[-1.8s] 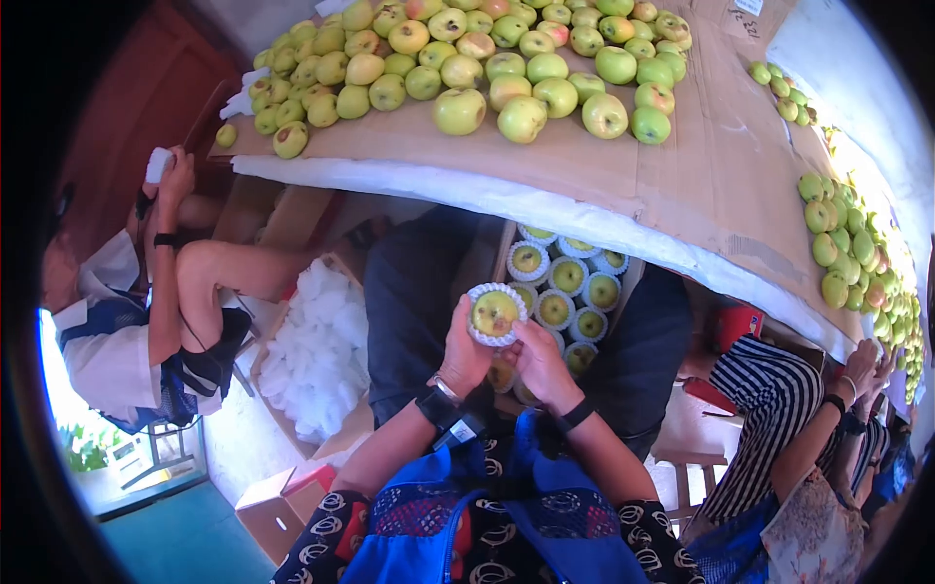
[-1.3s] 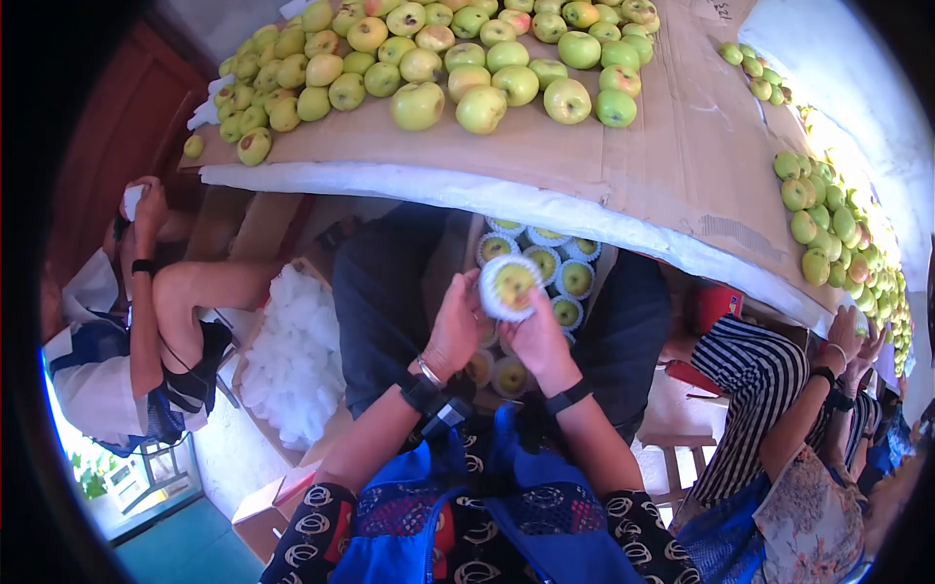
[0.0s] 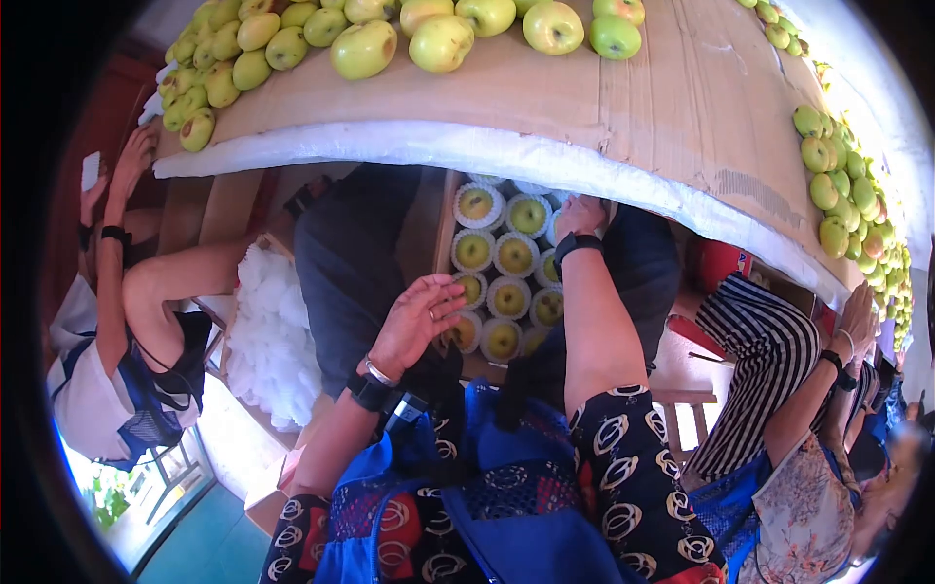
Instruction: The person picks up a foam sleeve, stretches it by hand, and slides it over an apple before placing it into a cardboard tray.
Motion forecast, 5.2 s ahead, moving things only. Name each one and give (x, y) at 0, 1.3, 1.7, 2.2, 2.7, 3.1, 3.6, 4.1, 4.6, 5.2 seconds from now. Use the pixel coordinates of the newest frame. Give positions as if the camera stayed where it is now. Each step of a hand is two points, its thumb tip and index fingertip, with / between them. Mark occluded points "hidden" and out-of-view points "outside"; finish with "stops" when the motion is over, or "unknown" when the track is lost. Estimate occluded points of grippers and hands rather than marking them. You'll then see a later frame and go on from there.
white foam net sleeve: hidden hidden hidden hidden hidden hidden hidden (278, 309) (408, 298) (447, 329)
right hand: (566, 189)/(575, 184) (574, 184)/(577, 167) (571, 192)/(577, 178) (564, 197)/(566, 186) (573, 199)/(578, 188) (499, 374)/(491, 349) (379, 436)/(366, 411) (397, 396)/(385, 377) (442, 339)/(442, 296) (501, 292)/(486, 289)

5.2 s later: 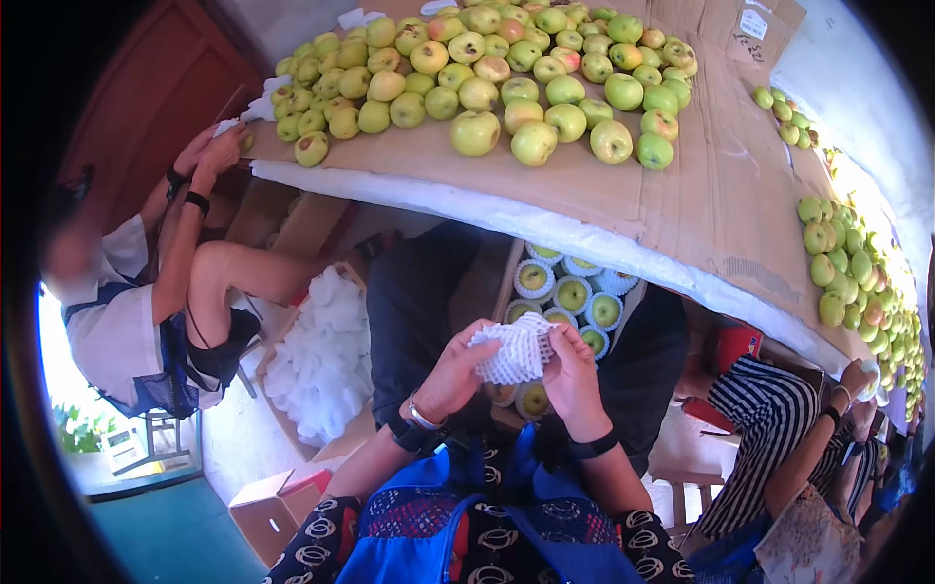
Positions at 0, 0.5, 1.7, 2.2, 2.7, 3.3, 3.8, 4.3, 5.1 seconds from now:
white foam net sleeve: (514, 352) (532, 363) (514, 345) (524, 339) (496, 329) (496, 286) (486, 268) (460, 294) (500, 343)
yellow-green apple: (611, 142) (611, 142) (611, 142) (611, 142) (611, 142) (611, 142) (611, 142) (609, 139) (596, 307)
left hand: (492, 341)/(503, 329) (509, 382)/(523, 327) (497, 350)/(493, 326) (493, 353)/(504, 335) (509, 362)/(510, 303) (511, 326)/(517, 306) (487, 307)/(494, 334) (435, 296)/(449, 298) (474, 337)/(472, 332)
right hand: (558, 331)/(548, 328) (555, 331)/(533, 321) (549, 334)/(552, 324) (519, 333)/(521, 312) (483, 327)/(498, 311) (477, 262)/(473, 249) (518, 203)/(514, 212) (603, 160)/(611, 119) (639, 313)/(587, 285)

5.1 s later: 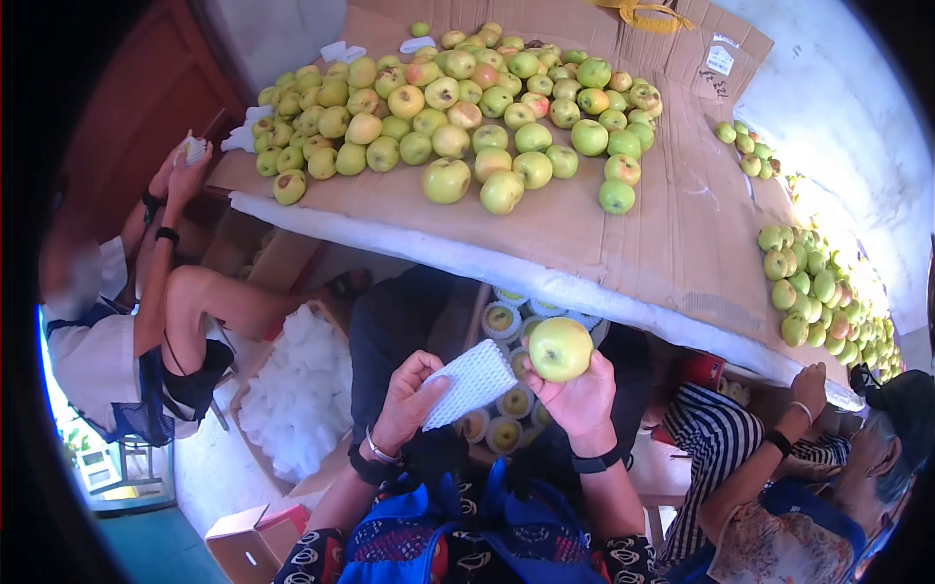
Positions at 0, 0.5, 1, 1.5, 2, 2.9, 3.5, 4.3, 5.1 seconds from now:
white foam net sleeve: (470, 384) (474, 398) (488, 366) (476, 370) (496, 345) (483, 343) (467, 347) (500, 354) (503, 367)
yellow-green apple: (560, 349) (533, 378) (516, 371) (503, 376) (514, 368) (478, 373) (464, 355) (499, 366) (508, 373)
left hand: (446, 379)/(444, 375) (456, 387)/(454, 385) (483, 378)/(480, 360) (476, 379)/(474, 374) (488, 386)/(484, 378) (480, 384)/(465, 345) (463, 370)/(444, 339) (473, 381)/(471, 356) (506, 409)/(504, 396)
right hand: (599, 354)/(551, 329) (575, 368)/(525, 354) (547, 371)/(513, 351) (514, 385)/(508, 359) (499, 389)/(534, 346) (506, 369)/(508, 361) (474, 399)/(481, 386) (505, 383)/(519, 354) (516, 374)/(506, 355)

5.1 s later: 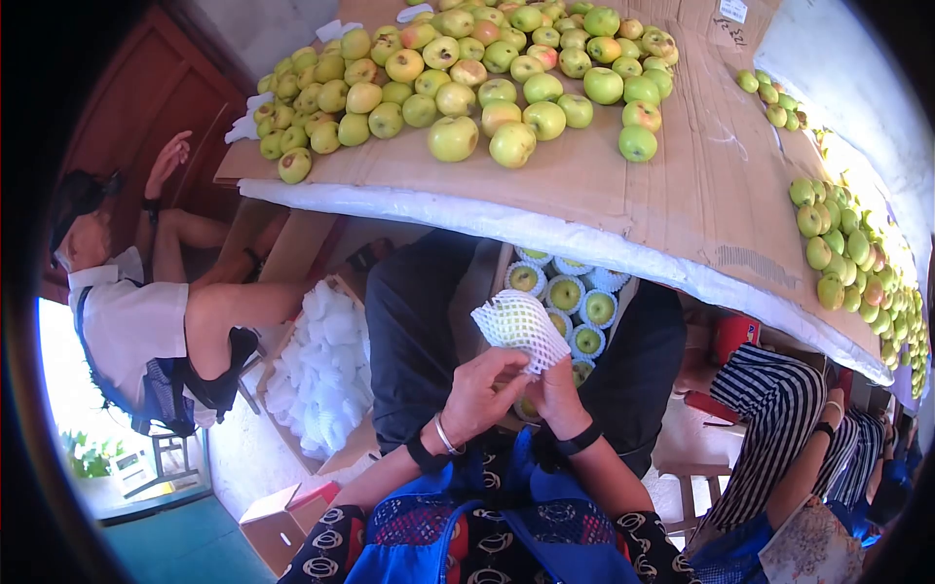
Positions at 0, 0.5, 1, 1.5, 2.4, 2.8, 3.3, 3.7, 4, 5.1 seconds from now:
white foam net sleeve: (523, 330) (518, 354) (474, 354) (487, 358) (506, 351) (504, 352) (505, 354) (498, 353) (502, 360) (495, 369)
yellow-green apple: (529, 337) (515, 354) (474, 352) (494, 360) (508, 353) (512, 352) (510, 354) (502, 351) (505, 357) (501, 368)
left hand: (527, 376)/(524, 362) (495, 320)/(515, 309) (440, 312)/(480, 306) (469, 328)/(492, 319) (475, 321)/(500, 318) (476, 322)/(501, 320) (476, 325)/(495, 328) (482, 329)/(495, 327) (486, 336)/(501, 330) (489, 349)/(512, 324)
right hand: (537, 338)/(527, 317) (518, 353)/(511, 335) (552, 346)/(563, 304) (502, 371)/(510, 345) (520, 375)/(535, 348) (519, 366)/(527, 338) (507, 373)/(521, 332) (486, 371)/(504, 326) (497, 370)/(508, 332) (520, 347)/(519, 327)

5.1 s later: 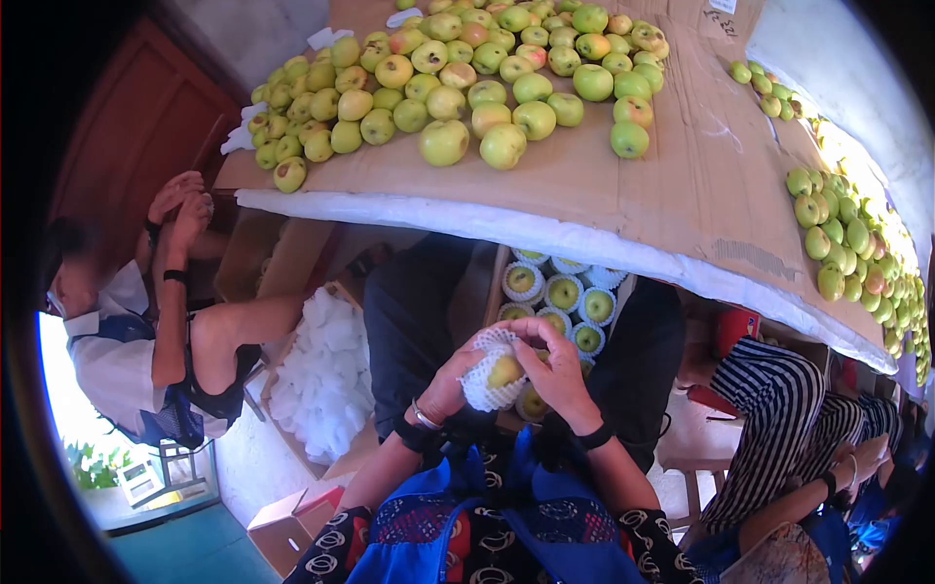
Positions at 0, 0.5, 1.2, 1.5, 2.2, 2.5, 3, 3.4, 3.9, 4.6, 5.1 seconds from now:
white foam net sleeve: (492, 371) (482, 366) (484, 353) (471, 340) (494, 353) (494, 357) (490, 355) (491, 351) (497, 342) (488, 342) (490, 346)
yellow-green apple: (498, 369) (483, 360) (485, 346) (474, 332) (499, 352) (494, 356) (493, 355) (492, 349) (500, 342) (488, 339) (492, 343)
left hand: (485, 351)/(508, 325) (458, 339)/(499, 323) (460, 326)/(486, 329) (439, 320)/(469, 312) (468, 332)/(494, 321) (471, 337)/(493, 333) (487, 346)/(484, 332) (483, 341)/(488, 328) (475, 330)/(494, 323) (461, 323)/(491, 318) (467, 330)/(484, 328)
right hand: (516, 348)/(515, 328) (526, 343)/(519, 325) (500, 369)/(507, 351) (492, 373)/(501, 361) (477, 385)/(524, 311) (481, 385)/(507, 320) (475, 386)/(504, 322) (476, 381)/(514, 319) (478, 363)/(517, 314) (521, 339)/(524, 325) (507, 347)/(505, 337)

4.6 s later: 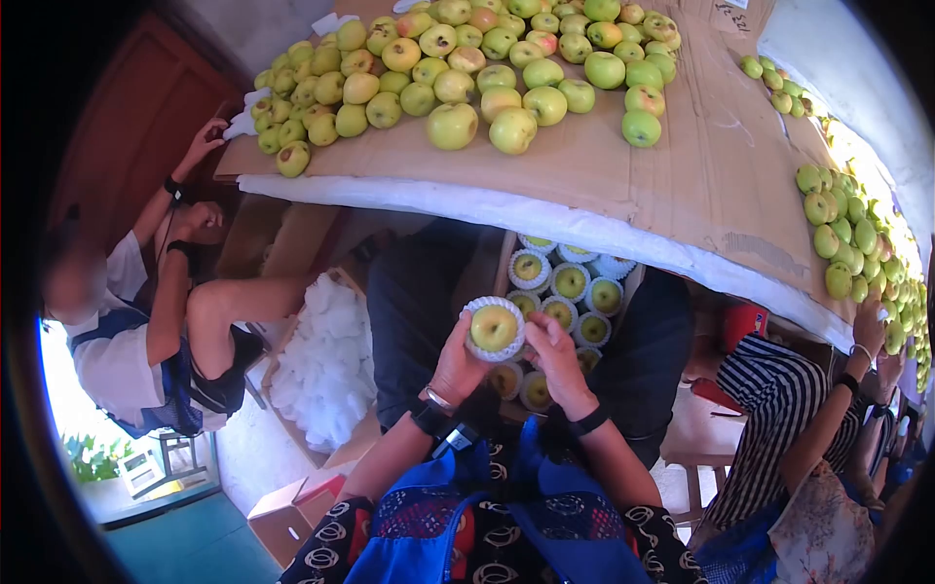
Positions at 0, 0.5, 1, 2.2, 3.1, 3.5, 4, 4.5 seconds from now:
white foam net sleeve: (494, 330) (496, 334) (496, 342) (586, 289) (567, 280) stops
yellow-green apple: (494, 327) (497, 331) (496, 341) (586, 286) (567, 279) stops
left hand: (467, 310)/(498, 305) (472, 317)/(490, 316) (471, 318)/(483, 323) (504, 333)/(502, 323) stops
right hand: (528, 328)/(530, 314) (514, 335)/(511, 325) (508, 344)/(499, 332) (586, 284)/(606, 288) (573, 280)/(576, 279) (574, 282)/(581, 280) (575, 279)/(584, 281) (563, 278)/(587, 277)

